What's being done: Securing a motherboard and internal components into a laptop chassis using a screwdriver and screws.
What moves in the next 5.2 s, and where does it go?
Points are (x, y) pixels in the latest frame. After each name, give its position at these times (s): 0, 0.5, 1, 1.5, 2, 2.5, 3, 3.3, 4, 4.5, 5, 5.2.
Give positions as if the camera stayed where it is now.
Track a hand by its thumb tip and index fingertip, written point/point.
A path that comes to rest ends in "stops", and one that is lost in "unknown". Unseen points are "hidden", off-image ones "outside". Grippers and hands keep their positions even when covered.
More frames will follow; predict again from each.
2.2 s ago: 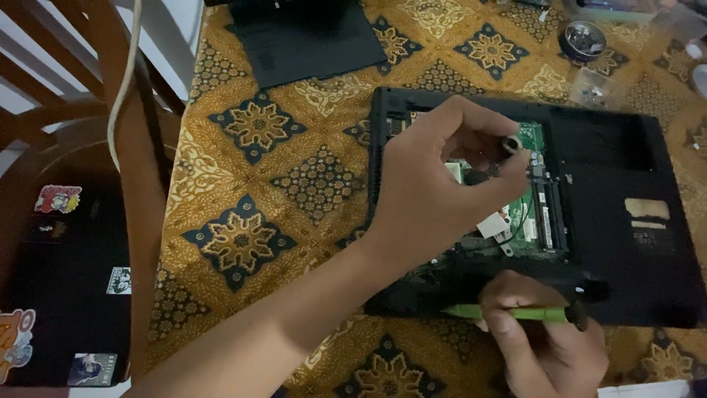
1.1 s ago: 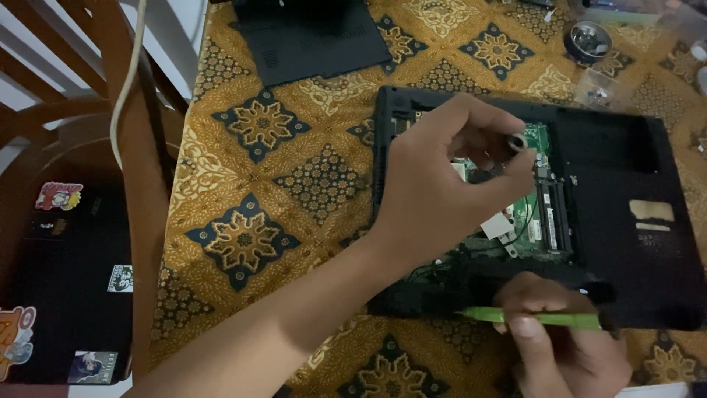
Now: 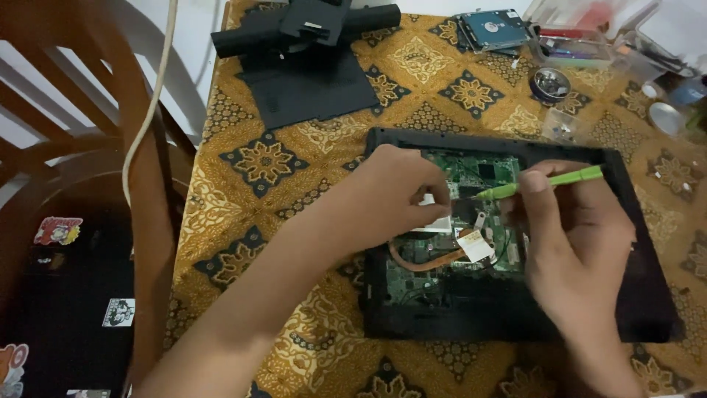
green precision screwdriver: (538, 184) outside outside outside outside outside outside outside outside outside outside outside
left hand: (439, 211)/(443, 204) (459, 184)/(454, 184) (591, 377)/(594, 363) (624, 339)/(646, 324) (617, 331)/(642, 317) (622, 334)/(641, 324) (619, 341)/(639, 331) (624, 341)/(644, 330) (616, 346)/(635, 330) (611, 352)/(611, 359) (613, 352)/(623, 336) (613, 353)/(619, 340)
right hand: (530, 179)/(526, 179) outside/(700, 355) outside (688, 349)/(701, 347) (683, 347)/(697, 343) (688, 348)/(699, 348) (683, 347)/(696, 344) (677, 346)/(691, 343) (670, 370)/outside (685, 377)/outside (688, 370)/outside (693, 372)/outside

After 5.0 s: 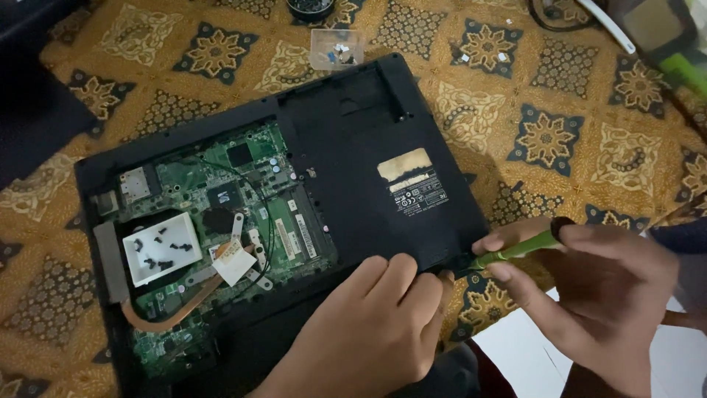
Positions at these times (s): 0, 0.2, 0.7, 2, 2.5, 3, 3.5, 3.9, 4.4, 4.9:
green precision screwdriver: (517, 250) (523, 249) (550, 241) (468, 36) (600, 230) (566, 177) (526, 170) (543, 144) (221, 159) (277, 205)
small dark ring magnet: hidden hidden hidden hidden hidden hidden hidden (17, 325) (124, 301) (157, 261)
left hand: (422, 301)/(429, 279) (425, 300)/(427, 284) (434, 298)/(441, 278) (134, 245)/(135, 227) (81, 272)/(66, 259) (23, 288)/(35, 258) (8, 317)/(3, 265) (47, 331)/(5, 290) (129, 334)/(122, 275) (172, 282)/(126, 245)
right hand: (504, 285)/(572, 230) (510, 285)/(581, 225) (523, 268)/(627, 218) (476, 43)/(475, 16) (589, 240)/(590, 222) (568, 196)/(555, 192) (522, 189)/(543, 165) (541, 155)/(521, 148) (233, 172)/(205, 122) (276, 219)/(286, 188)

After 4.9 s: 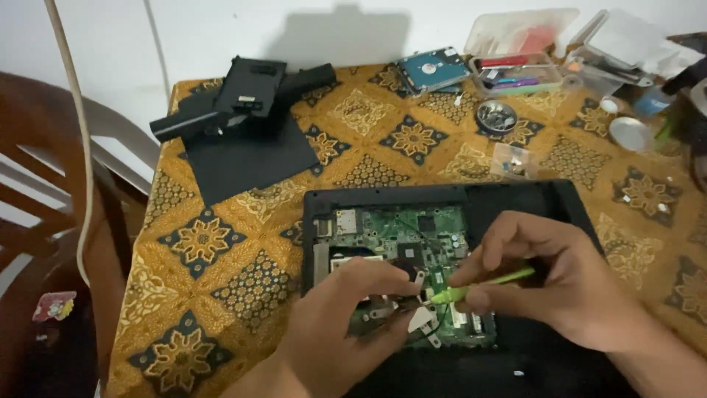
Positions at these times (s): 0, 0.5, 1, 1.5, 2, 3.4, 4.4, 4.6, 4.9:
green precision screwdriver: (483, 284) (463, 292) (452, 304) (450, 307) (451, 303) (469, 292) (518, 276) (491, 303) (471, 308)
small dark ring magnet: (411, 301) (408, 309) (409, 311) (409, 314) (409, 314) (407, 313) (405, 310) (410, 317) (410, 322)
left hand: (407, 319)/(402, 282) (409, 320)/(410, 293) (406, 325)/(411, 296) (407, 330)/(409, 296) (409, 328)/(409, 296) (409, 328)/(403, 289) (404, 323)/(393, 284) (409, 330)/(403, 296) (410, 334)/(403, 300)
right hand: (478, 295)/(497, 274) (466, 310)/(455, 296) (459, 321)/(442, 305) (463, 323)/(453, 318) (465, 319)/(459, 317) (464, 320)/(454, 296) (506, 300)/(486, 286) (485, 325)/(467, 309) (464, 326)/(451, 313)

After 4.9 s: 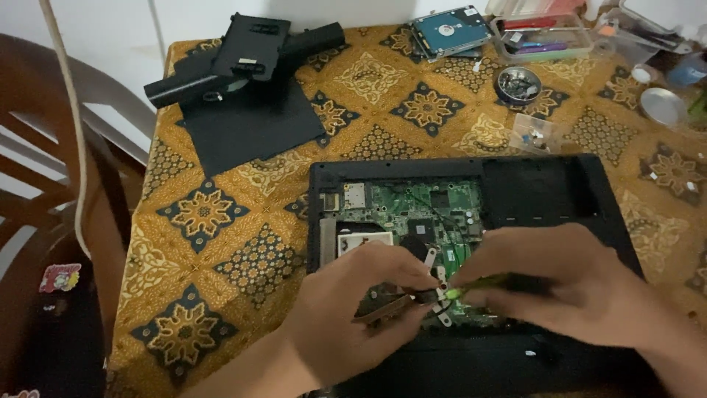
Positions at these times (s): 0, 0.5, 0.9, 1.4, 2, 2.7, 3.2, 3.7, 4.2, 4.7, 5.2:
green precision screwdriver: (488, 284) (480, 288) (491, 294) (480, 281) (517, 247) (454, 296) (448, 284) (495, 261) (541, 255) (526, 255) (554, 252)
right hand: (480, 302)/(467, 288) (478, 306)/(459, 284) (483, 310)/(469, 290) (482, 304)/(458, 284) (515, 275)/(493, 251) (481, 309)/(459, 287) (469, 292)/(462, 276) (511, 275)/(499, 256) (521, 273)/(508, 257) (508, 278)/(498, 262) (539, 267)/(525, 253)

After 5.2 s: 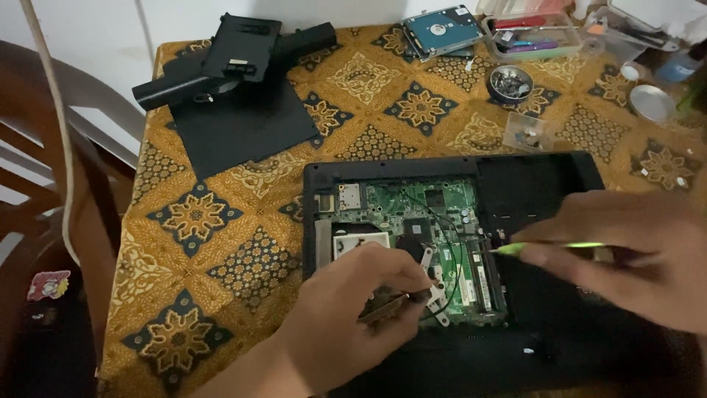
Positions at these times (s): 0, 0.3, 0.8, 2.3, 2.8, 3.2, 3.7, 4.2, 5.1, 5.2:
green precision screwdriver: (550, 247) (479, 286) (480, 289) (491, 286) (537, 229) (471, 289) (560, 273) (528, 248) (531, 261) (538, 266)
right hand: (534, 262)/(520, 249) (481, 299)/(469, 284) (486, 307)/(464, 287) (483, 302)/(465, 277) (524, 238)/(514, 226) (469, 302)/(458, 283) (545, 300)/(534, 271) (511, 269)/(508, 256) (512, 289)/(504, 269) (511, 294)/(506, 275)

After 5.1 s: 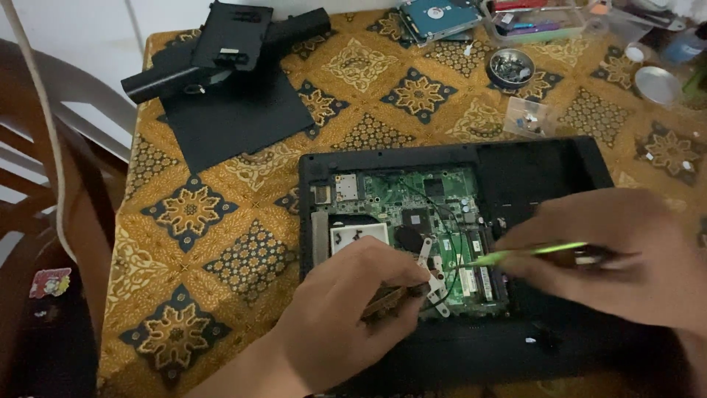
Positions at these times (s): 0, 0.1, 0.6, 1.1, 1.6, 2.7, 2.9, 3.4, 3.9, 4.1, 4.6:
green precision screwdriver: (530, 252) (538, 257) (508, 281) (501, 282) (520, 260) (495, 283) (529, 257) (502, 275) (533, 247) (495, 286) (484, 284)
right hand: (511, 280)/(504, 261) (511, 285)/(506, 267) (492, 297)/(488, 273) (487, 303)/(485, 282) (506, 280)/(501, 267) (481, 298)/(482, 280) (512, 272)/(515, 267) (481, 284)/(494, 279) (509, 257)/(525, 257) (480, 287)/(490, 284) (469, 290)/(483, 283)

